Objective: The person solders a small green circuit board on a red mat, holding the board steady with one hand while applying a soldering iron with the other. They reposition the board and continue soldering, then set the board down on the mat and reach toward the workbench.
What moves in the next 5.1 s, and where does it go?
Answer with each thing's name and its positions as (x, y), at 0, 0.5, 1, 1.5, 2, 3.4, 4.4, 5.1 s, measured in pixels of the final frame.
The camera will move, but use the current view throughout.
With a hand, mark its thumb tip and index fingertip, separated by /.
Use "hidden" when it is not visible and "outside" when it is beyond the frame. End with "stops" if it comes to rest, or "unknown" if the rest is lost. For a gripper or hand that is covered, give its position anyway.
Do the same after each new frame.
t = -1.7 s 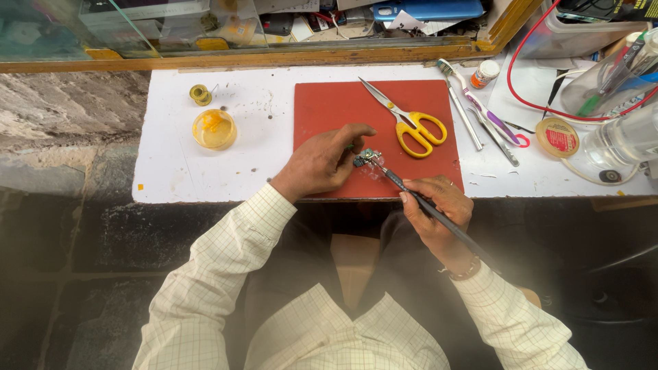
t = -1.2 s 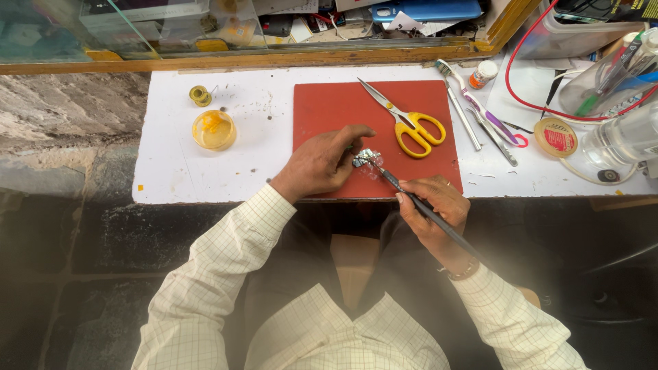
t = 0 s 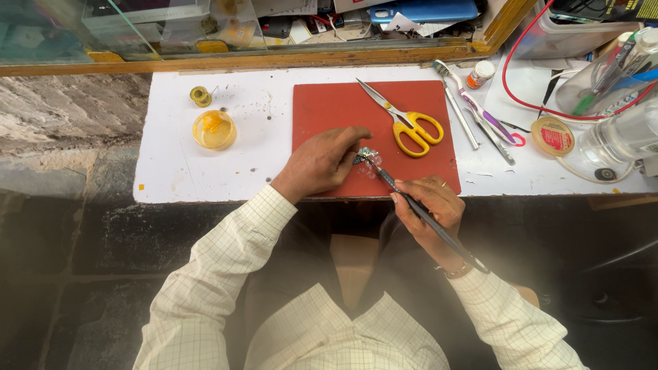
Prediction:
black soldering iron: (413, 205) (414, 205) (414, 204) (413, 204) (415, 204) (425, 197) (421, 196) (414, 200)
left hand: (354, 152)/(366, 134) (354, 151)/(366, 132) (355, 150)/(367, 132) (351, 153)/(367, 131) (352, 154)/(368, 130) (355, 150)/(372, 124) stops
right hand: (394, 195)/(399, 182) (396, 195)/(401, 182) (394, 193)/(399, 181) (394, 193)/(399, 181) (395, 193)/(399, 179) (405, 185)/(410, 175) (401, 184)/(406, 175) (397, 190)/(401, 178)

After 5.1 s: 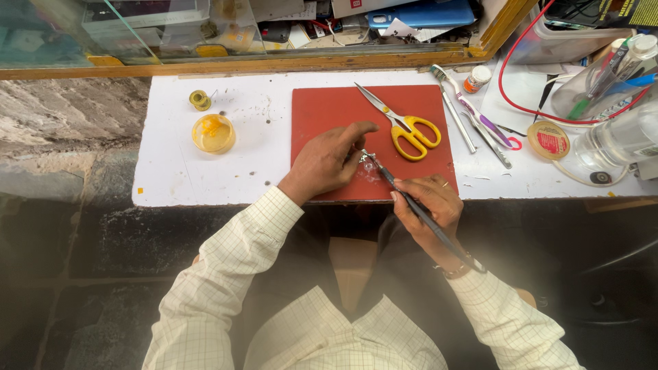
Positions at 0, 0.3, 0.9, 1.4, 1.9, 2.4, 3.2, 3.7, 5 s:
black soldering iron: (412, 203) (411, 206) (412, 205) (414, 205) (412, 200) (412, 197) (423, 187) stops
left hand: (356, 154)/(372, 126) (357, 151)/(369, 122) (355, 143)/(362, 114) (357, 143)/(363, 115) (358, 142)/(366, 116) stops
right hand: (395, 193)/(400, 181) (394, 195)/(398, 183) (393, 193)/(399, 182) (394, 194)/(400, 182) (394, 189)/(398, 178) (392, 186)/(398, 174) (401, 173)/(404, 167) stops

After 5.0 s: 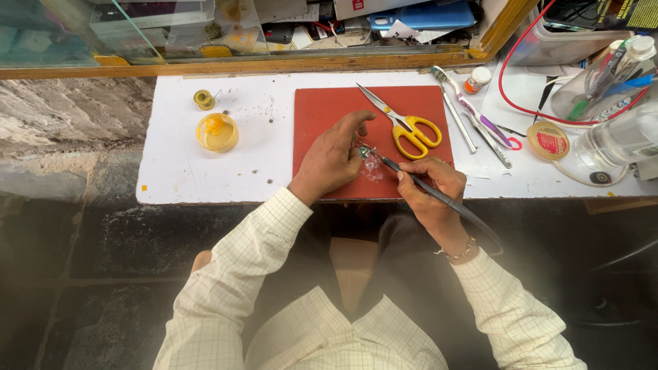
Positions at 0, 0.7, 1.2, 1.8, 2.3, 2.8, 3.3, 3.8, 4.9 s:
black soldering iron: (426, 186) (425, 185) (425, 186) (425, 186) (426, 186) (426, 186) (425, 185) (426, 185) (436, 176)
left hand: (351, 150)/(370, 116) (352, 150)/(370, 116) (350, 150)/(369, 116) (351, 149)/(369, 114) (351, 150)/(370, 114) (351, 152)/(369, 115) (351, 147)/(369, 115) (351, 149)/(369, 114) (340, 139)/(345, 124)
right hand: (401, 172)/(403, 166) (401, 172)/(405, 167) (400, 172)/(404, 165) (400, 171)/(403, 164) (402, 172)/(404, 166) (402, 171)/(405, 166) (401, 171)/(403, 165) (401, 169)/(403, 163) (417, 166)/(419, 161)

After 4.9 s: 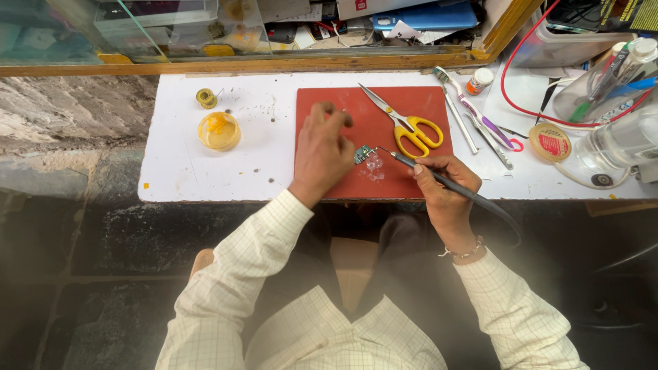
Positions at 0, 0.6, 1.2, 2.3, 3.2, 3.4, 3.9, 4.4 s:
black soldering iron: (437, 177) (438, 182) (439, 184) (436, 193) (427, 195) (427, 197) stops
left hand: (342, 139)/(346, 124) (357, 167)/(352, 152) (354, 166)/(358, 149) (354, 165)/(368, 154) (352, 165)/(371, 149) (353, 166)/(369, 149) (354, 162)/(366, 144) (357, 158)/(366, 138)
right hand: (418, 167)/(420, 162) (420, 171)/(422, 167) (422, 174)/(424, 169) (418, 183)/(419, 178) (408, 184)/(409, 178) stops

